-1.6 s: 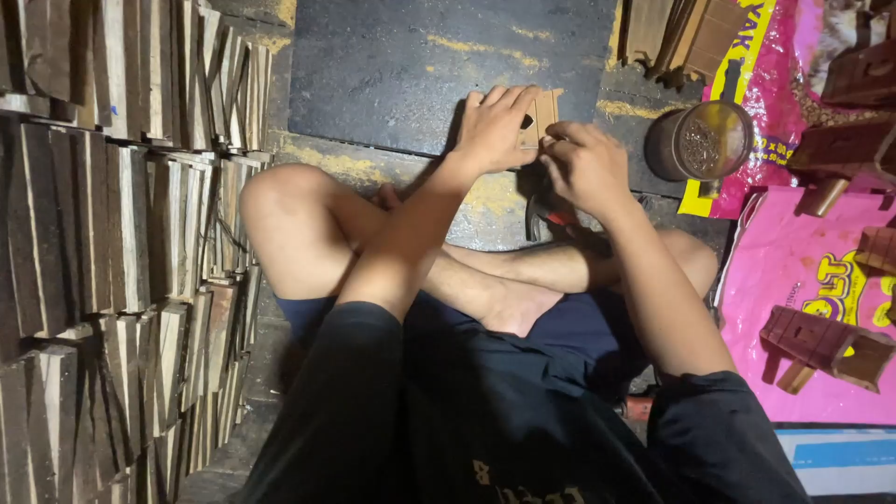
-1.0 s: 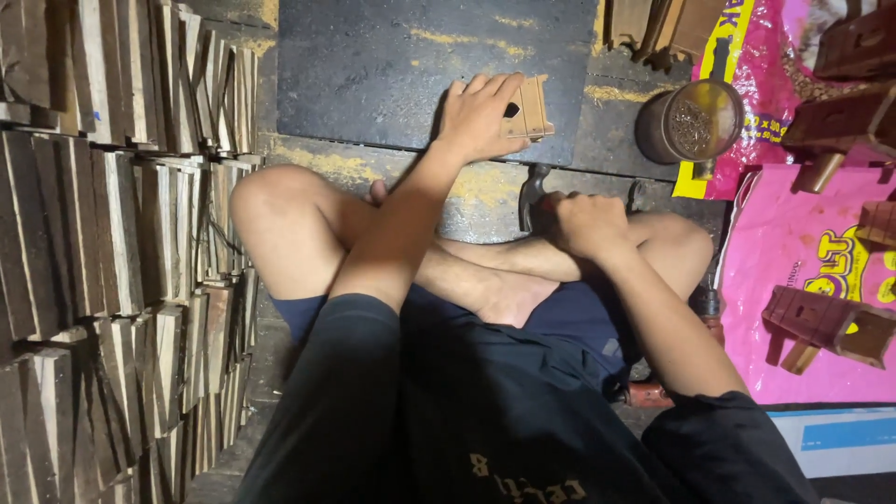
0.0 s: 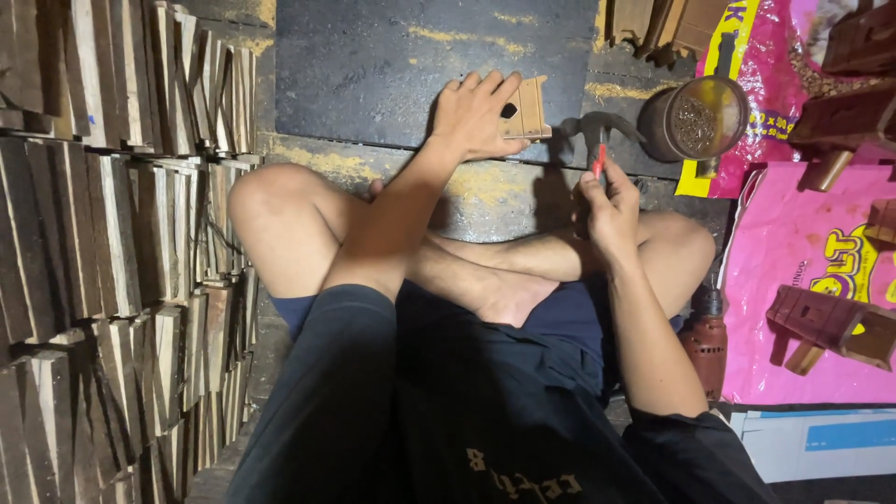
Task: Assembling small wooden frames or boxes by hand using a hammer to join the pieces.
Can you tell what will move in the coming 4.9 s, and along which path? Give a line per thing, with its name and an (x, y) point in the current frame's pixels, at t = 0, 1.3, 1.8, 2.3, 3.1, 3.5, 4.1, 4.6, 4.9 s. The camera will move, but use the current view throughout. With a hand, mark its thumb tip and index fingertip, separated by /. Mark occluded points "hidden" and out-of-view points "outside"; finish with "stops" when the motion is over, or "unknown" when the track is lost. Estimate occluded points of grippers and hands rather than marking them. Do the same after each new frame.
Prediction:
small wooden box with cutout holes: (508, 109) (513, 106) (512, 111) (512, 107) (513, 107) (523, 132) (520, 118) (520, 112) (517, 110)
claw hammer with red and black handle: (598, 157) (570, 146) (562, 161) (566, 157) (583, 166) (561, 208) (553, 216) stops
left hand: (523, 141)/(514, 71) (520, 136)/(514, 77) (509, 139)/(518, 78) (508, 137)/(518, 77) (528, 138)/(516, 89) (493, 98)/(497, 47) (485, 145)/(468, 127) (491, 149)/(492, 64) (489, 151)/(488, 76)
right hand: (589, 178)/(584, 169) (567, 175)/(569, 148) (554, 185)/(555, 161) (557, 180)/(559, 167) (574, 190)/(581, 174) (565, 209)/(577, 199) (703, 118)/(697, 100) (733, 118)/(730, 103) (634, 90)/(637, 88)

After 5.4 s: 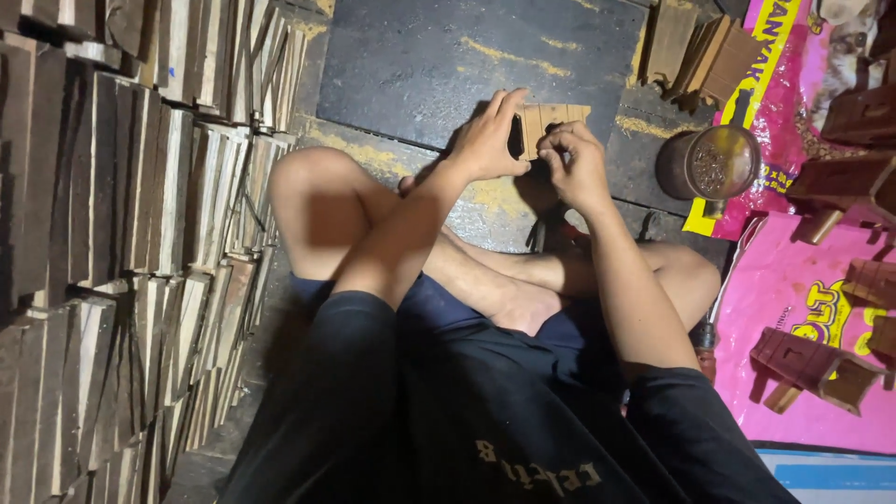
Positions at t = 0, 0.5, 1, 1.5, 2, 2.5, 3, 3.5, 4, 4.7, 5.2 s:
small wooden box with cutout holes: (550, 130) (542, 140) (540, 144) (538, 145) (555, 138) (545, 133) (551, 136) (550, 132) (553, 132) (551, 134) (566, 135)
claw hammer with red and black handle: (568, 232) (568, 232) (568, 232) (568, 232) (598, 219) (602, 167) (581, 186) (607, 181) (578, 185) (575, 228) (573, 226)
left hand: (518, 166)/(522, 90) (525, 170)/(521, 94) (534, 171)/(523, 114) (540, 170)/(525, 118) (532, 170)/(523, 117) (522, 171)/(520, 117) (524, 168)/(518, 116) (527, 168)/(517, 115) (525, 166)/(517, 117) (529, 174)/(525, 109) (535, 168)/(543, 99)
right hand: (547, 154)/(543, 151) (539, 167)/(535, 130) (544, 168)/(554, 137) (545, 167)/(551, 142) (608, 229)/(602, 214) (610, 198)/(613, 165) (580, 210)/(582, 194) (603, 209)/(610, 188) (578, 211)/(582, 192) (580, 237)/(586, 226) (691, 190)/(707, 183)

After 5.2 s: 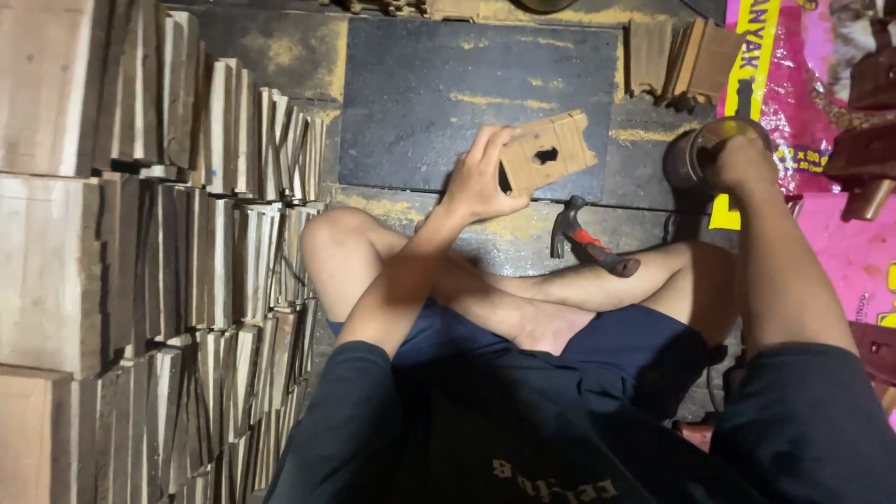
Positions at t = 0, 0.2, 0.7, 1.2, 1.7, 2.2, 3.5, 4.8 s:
small wooden box with cutout holes: (545, 155) (539, 163) (514, 141) (532, 156) stops
left hand: (525, 190)/(514, 130) (514, 194)/(519, 133) (535, 148)/(505, 96) (505, 189)/(525, 139) (519, 186)/(516, 137) (522, 193)/(518, 137) stops
right hand: (713, 177)/(731, 166) (714, 172)/(722, 162) (709, 175)/(711, 150) (729, 147)/(737, 131) (750, 152)/(733, 135) (713, 165)/(706, 148) (738, 137)/(738, 131) (526, 179)/(532, 178)

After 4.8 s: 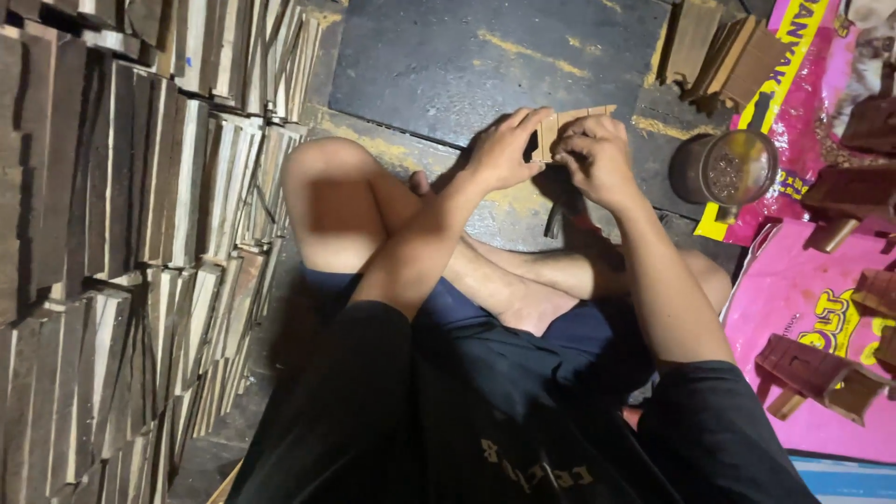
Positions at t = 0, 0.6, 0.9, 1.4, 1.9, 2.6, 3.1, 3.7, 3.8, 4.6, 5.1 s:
small wooden box with cutout holes: (566, 133) (557, 142) (559, 138) (560, 138) (576, 131) (573, 128) (571, 128) (575, 123) (576, 127) (646, 212) (527, 324)
claw hammer with red and black handle: (581, 227) (581, 227) (581, 227) (581, 227) (605, 210) (595, 178) (593, 176) (587, 182) (602, 188) hidden hidden
left hand: (539, 171)/(549, 114) (542, 172)/(552, 114) (538, 166)/(549, 112) (543, 169)/(546, 115) (545, 171)/(545, 123) (543, 166)/(542, 119) (540, 164)/(538, 119) (544, 158)/(537, 120) (549, 163)/(538, 120) (585, 238)/(617, 147) (512, 306)/(506, 253)
right hand: (552, 156)/(559, 156) (557, 175)/(558, 127) (553, 161)/(560, 129) (558, 161)/(568, 126) (608, 233)/(612, 212) (595, 200)/(587, 184) (594, 201)/(591, 185) (581, 199)/(580, 185) (604, 207)/(597, 195) (616, 242)/(688, 149) (529, 245)/(591, 145)

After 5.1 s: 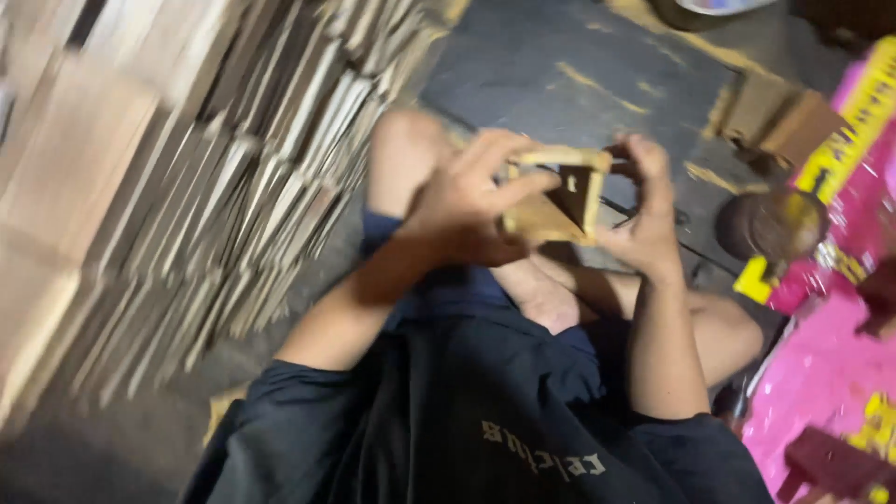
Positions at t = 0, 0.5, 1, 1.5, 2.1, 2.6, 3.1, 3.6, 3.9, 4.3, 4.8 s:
small wooden box with cutout holes: (554, 196) (66, 425) (210, 421) (215, 378) (220, 397) hidden hidden hidden hidden hidden hidden
claw hammer with red and black handle: hidden (640, 236) (640, 236) (640, 236) (640, 236) (632, 186) (646, 181) (647, 179) (652, 180) (656, 186) (656, 186)
wooden panel with cutout hole: hidden hidden hidden hidden hidden hidden outside outside (580, 13) (529, 96) (563, 71)
wooden panel with cutout hole: hidden hidden hidden hidden hidden hidden outside outside (583, 7) (533, 90) (566, 66)
left hand: (543, 232)/(548, 179) (121, 431)/(53, 480) (256, 415)/(225, 443) (246, 361)/(233, 396) (324, 299)/(324, 314) (559, 42)/(559, 34) outside outside (576, 44)/(568, 6) (496, 74)/(546, 59) (573, 100)/(566, 53)
right hand: (566, 217)/(631, 134) (575, 190)/(577, 163) (563, 192)/(560, 170) (563, 192)/(559, 176) (575, 191)/(572, 171) (609, 210)/(624, 191) (611, 208)/(624, 193) (612, 202)/(625, 193) (615, 201)/(625, 197) (680, 128)/(698, 107) (674, 118)/(701, 93)

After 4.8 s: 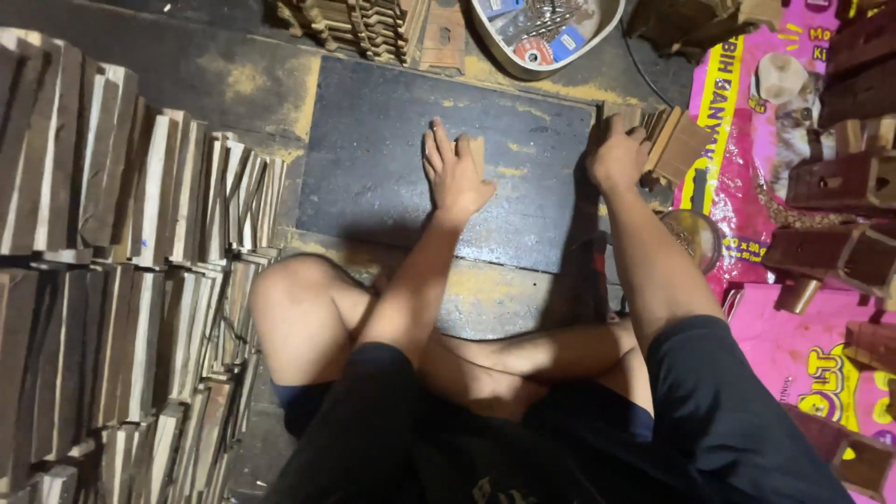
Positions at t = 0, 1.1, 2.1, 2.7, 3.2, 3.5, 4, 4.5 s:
wooden panel with cutout hole: (468, 157) (401, 173) (402, 174) (400, 163) (392, 182) stops
wooden panel with cutout hole: (469, 154) (405, 170) (405, 172) (405, 164) (419, 212) (480, 205) (513, 228) (509, 232)
plain notched wooden panel: (619, 123) (605, 149) (549, 154) (528, 159) stops
plain notched wooden panel: hidden (612, 151) (557, 155) (552, 185) (573, 249) (515, 240) (526, 252) (529, 253)
left hand: (490, 182)/(464, 139) (410, 197)/(385, 153) (408, 200)/(388, 155) (420, 185)/(402, 187) (439, 242)/(424, 223) (481, 238)/(472, 216) (503, 252)/(509, 232) (512, 259)/(512, 241)
right hand: (596, 156)/(613, 124) (583, 163)/(637, 132) (526, 186)/(580, 133) (541, 197)/(550, 160) (579, 257)/(577, 245) (527, 251)/(532, 235) (525, 260)/(540, 230) (524, 257)/(542, 228)

